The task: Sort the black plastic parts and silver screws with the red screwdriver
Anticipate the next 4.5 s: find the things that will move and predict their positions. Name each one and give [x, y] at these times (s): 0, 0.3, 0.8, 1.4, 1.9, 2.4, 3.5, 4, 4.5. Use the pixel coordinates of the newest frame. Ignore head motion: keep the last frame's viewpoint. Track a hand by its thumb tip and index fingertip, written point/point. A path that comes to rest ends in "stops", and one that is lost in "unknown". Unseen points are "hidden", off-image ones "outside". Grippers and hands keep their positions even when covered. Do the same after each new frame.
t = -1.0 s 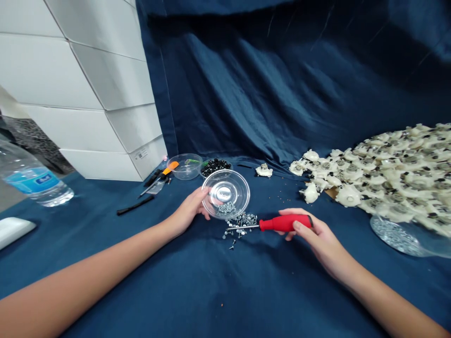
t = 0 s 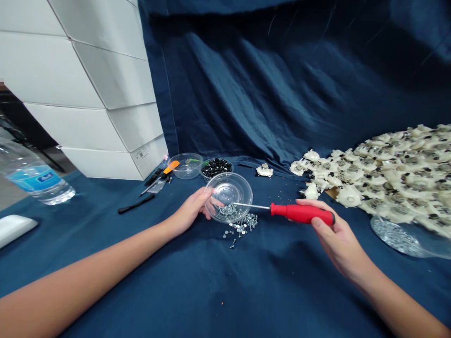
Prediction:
red screwdriver: [295, 213] [295, 213] [294, 222] [282, 231] [299, 215] [284, 223] [289, 228] [270, 242] [297, 215]
right hand: [308, 217]/[298, 204] [309, 217]/[299, 204] [304, 232]/[298, 212] [294, 234]/[283, 220] [317, 218]/[302, 205] [296, 222]/[286, 212] [305, 225]/[289, 217] [286, 244]/[272, 230] [311, 219]/[300, 206]

